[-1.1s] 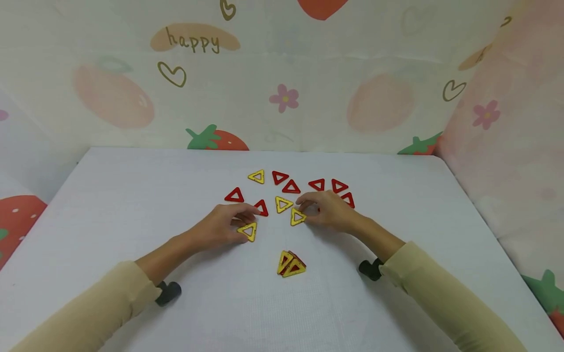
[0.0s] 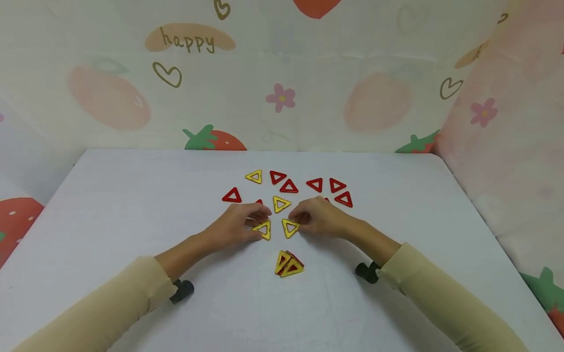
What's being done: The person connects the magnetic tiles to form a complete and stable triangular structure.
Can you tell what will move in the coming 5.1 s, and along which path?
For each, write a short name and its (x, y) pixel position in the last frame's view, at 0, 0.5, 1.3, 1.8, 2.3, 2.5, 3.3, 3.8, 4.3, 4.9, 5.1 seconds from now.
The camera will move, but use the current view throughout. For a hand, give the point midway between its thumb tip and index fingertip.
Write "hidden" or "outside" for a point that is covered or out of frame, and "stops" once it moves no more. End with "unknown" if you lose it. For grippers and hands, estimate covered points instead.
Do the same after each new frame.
yellow triangular magnetic tile with red back: (264, 230) (267, 231) (272, 231) (272, 231) (273, 232) (273, 232) (277, 232) stops
left hand: (267, 222) (270, 223) (274, 223) (271, 223) (272, 222) (272, 219) (280, 213) stops
right hand: (288, 222) (286, 225) (285, 227) (285, 227) (285, 227) (285, 227) (285, 227) (285, 227) (285, 227) (300, 210) (310, 202)

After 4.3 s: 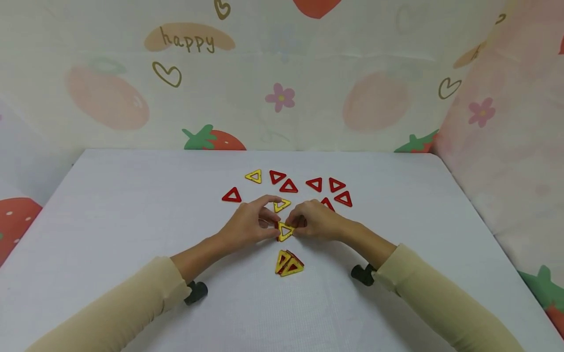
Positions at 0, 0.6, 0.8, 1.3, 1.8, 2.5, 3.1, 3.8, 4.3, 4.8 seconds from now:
red triangular magnetic tile with yellow back: (326, 203) (326, 203) (326, 203) (324, 206) (322, 207) (311, 212) (304, 215) (301, 218) (298, 220) (296, 221)
right hand: (285, 226) (300, 209) (310, 201) (318, 200) (318, 203) (308, 207) (301, 209) (298, 210) stops

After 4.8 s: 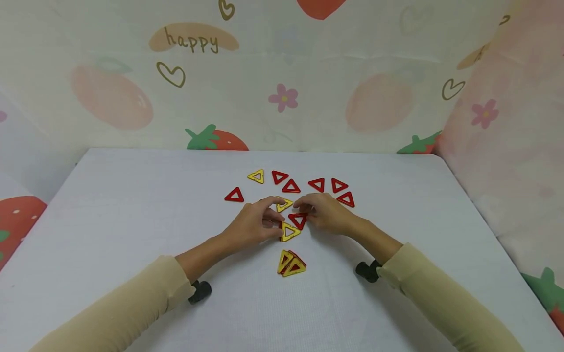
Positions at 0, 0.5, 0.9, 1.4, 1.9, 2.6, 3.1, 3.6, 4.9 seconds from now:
red triangular magnetic tile with yellow back: (299, 221) (295, 222) (295, 222) (294, 221) (295, 220) (295, 220) (292, 222) (290, 224) (286, 223)
right hand: (296, 210) (294, 211) (293, 213) (291, 216) (290, 215) (291, 210) (289, 215) (290, 221) (288, 223)

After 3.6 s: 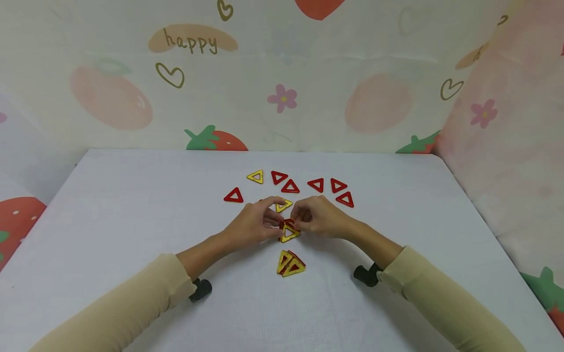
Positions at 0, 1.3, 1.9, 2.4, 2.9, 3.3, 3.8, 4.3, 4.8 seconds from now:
red triangular magnetic tile with yellow back: (289, 224) (286, 223) (281, 222) (276, 221) (276, 221) (275, 221) (275, 220) hidden hidden
right hand: (290, 221) (287, 223) (283, 221) (280, 218) (281, 204) (279, 202) (272, 202) (273, 203) (282, 208)

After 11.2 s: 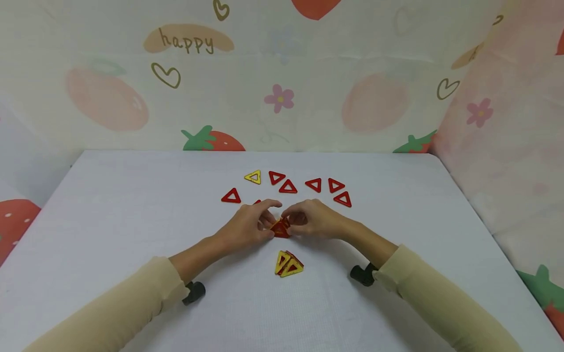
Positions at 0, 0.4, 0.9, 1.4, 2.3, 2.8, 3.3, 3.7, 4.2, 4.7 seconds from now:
yellow triangular magnetic tile with red back: (280, 230) (282, 236) (283, 240) stops
yellow triangular magnetic tile with red back: (287, 226) (288, 231) (289, 235) stops
red triangular magnetic tile: (287, 187) (287, 187) (287, 187) (287, 187) (287, 187) (287, 186) (287, 186) (287, 189) (287, 196) (284, 200)
left hand: (276, 217) (278, 221) (278, 226) (274, 225) (258, 203) (260, 200) stops
right hand: (281, 222) (283, 226) (284, 230) (283, 232) (284, 188) (284, 184) (281, 186) (284, 188) (284, 194) (283, 197)

